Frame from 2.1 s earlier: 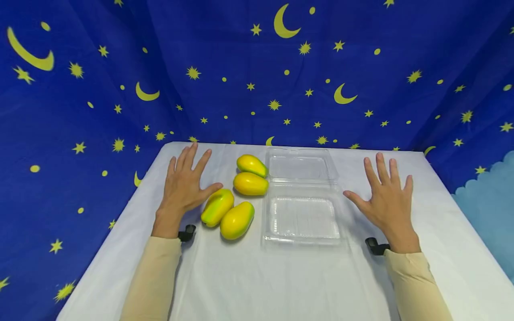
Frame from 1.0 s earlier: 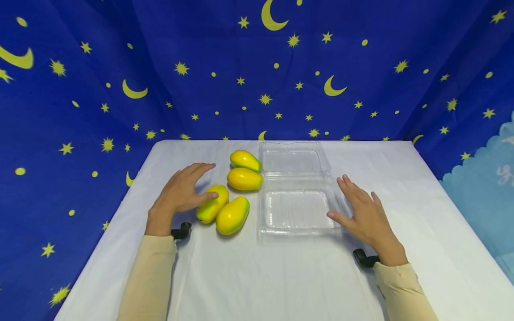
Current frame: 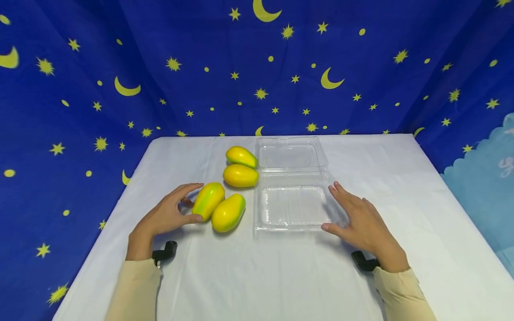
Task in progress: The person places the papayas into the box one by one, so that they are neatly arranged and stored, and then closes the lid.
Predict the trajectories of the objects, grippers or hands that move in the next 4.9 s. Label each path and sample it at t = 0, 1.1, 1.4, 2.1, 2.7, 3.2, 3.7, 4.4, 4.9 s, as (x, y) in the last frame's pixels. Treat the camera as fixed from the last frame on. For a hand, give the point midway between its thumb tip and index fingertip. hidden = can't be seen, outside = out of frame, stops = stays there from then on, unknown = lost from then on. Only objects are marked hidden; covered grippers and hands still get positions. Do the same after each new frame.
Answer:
yellow-green papaya: (208, 201) (207, 199) (207, 199) (205, 197) (202, 189) (208, 183) (235, 169) (273, 167) (297, 181)
left hand: (201, 201) (204, 202) (203, 202) (196, 196) (187, 185) (193, 178) (219, 167) (258, 163) (283, 177)

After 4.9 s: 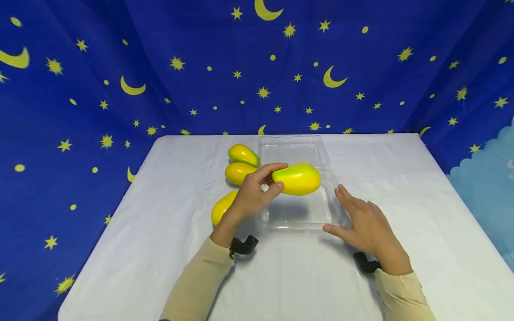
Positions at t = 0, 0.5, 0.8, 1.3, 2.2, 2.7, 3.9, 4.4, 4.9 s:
yellow-green papaya: (296, 179) (309, 189) (312, 198) (315, 205) (317, 209) (314, 211) stops
left hand: (283, 176) (297, 186) (302, 193) (305, 200) (305, 208) (302, 211) (300, 196) (286, 180) (271, 169)

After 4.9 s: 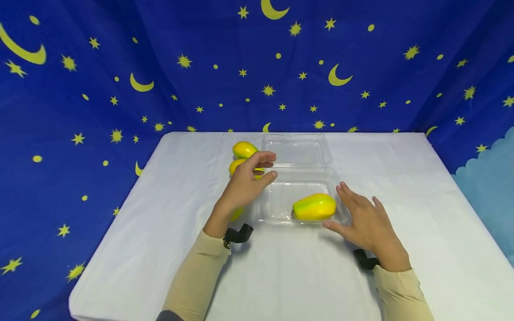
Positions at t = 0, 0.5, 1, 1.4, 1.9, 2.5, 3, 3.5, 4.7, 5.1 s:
yellow-green papaya: (237, 212) (237, 212) (237, 212) (237, 212) (237, 212) (229, 207) (227, 206) (230, 208) (225, 208) (226, 203)
left hand: (275, 165) (259, 169) (236, 176) (232, 177) (233, 184) (235, 192) (236, 196) (237, 197) (233, 198) (230, 193)

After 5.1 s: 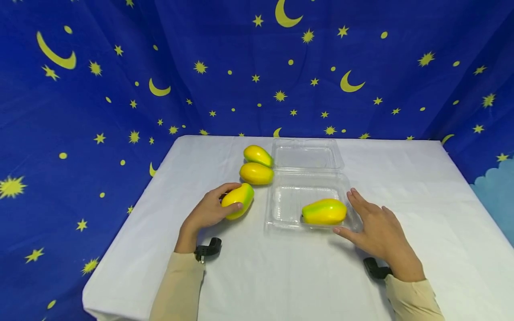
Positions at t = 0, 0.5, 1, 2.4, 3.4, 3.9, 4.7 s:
yellow-green papaya: (238, 201) (237, 195) (245, 187) (286, 173) (319, 173) (323, 177) (324, 181)
left hand: (240, 195) (238, 188) (243, 182) (285, 169) (320, 172) (325, 176) (326, 180)

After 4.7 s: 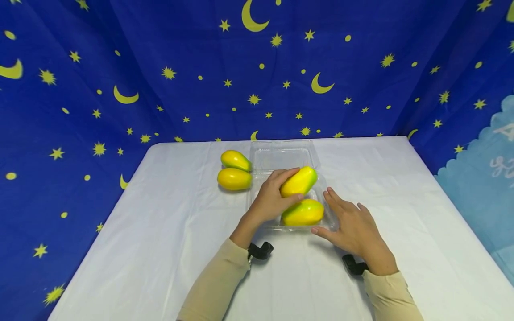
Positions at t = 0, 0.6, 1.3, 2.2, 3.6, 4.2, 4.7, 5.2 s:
left hand: (301, 182) (301, 183) (302, 183) (300, 185) (292, 176) (264, 161) (241, 156) (232, 160)

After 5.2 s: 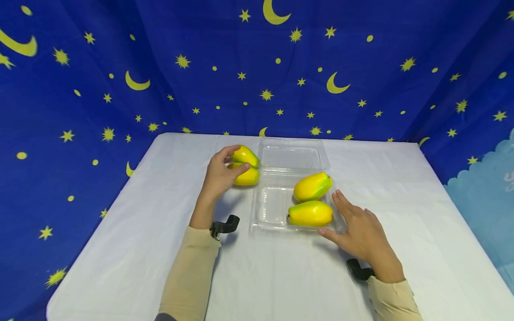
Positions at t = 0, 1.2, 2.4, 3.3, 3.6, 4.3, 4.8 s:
yellow-green papaya: (244, 176) (242, 175) (243, 175) (239, 170) (236, 165) (241, 160) (250, 159)
left hand: (243, 156) (239, 166) (241, 170) (236, 167) (232, 161) (237, 155) (246, 154)

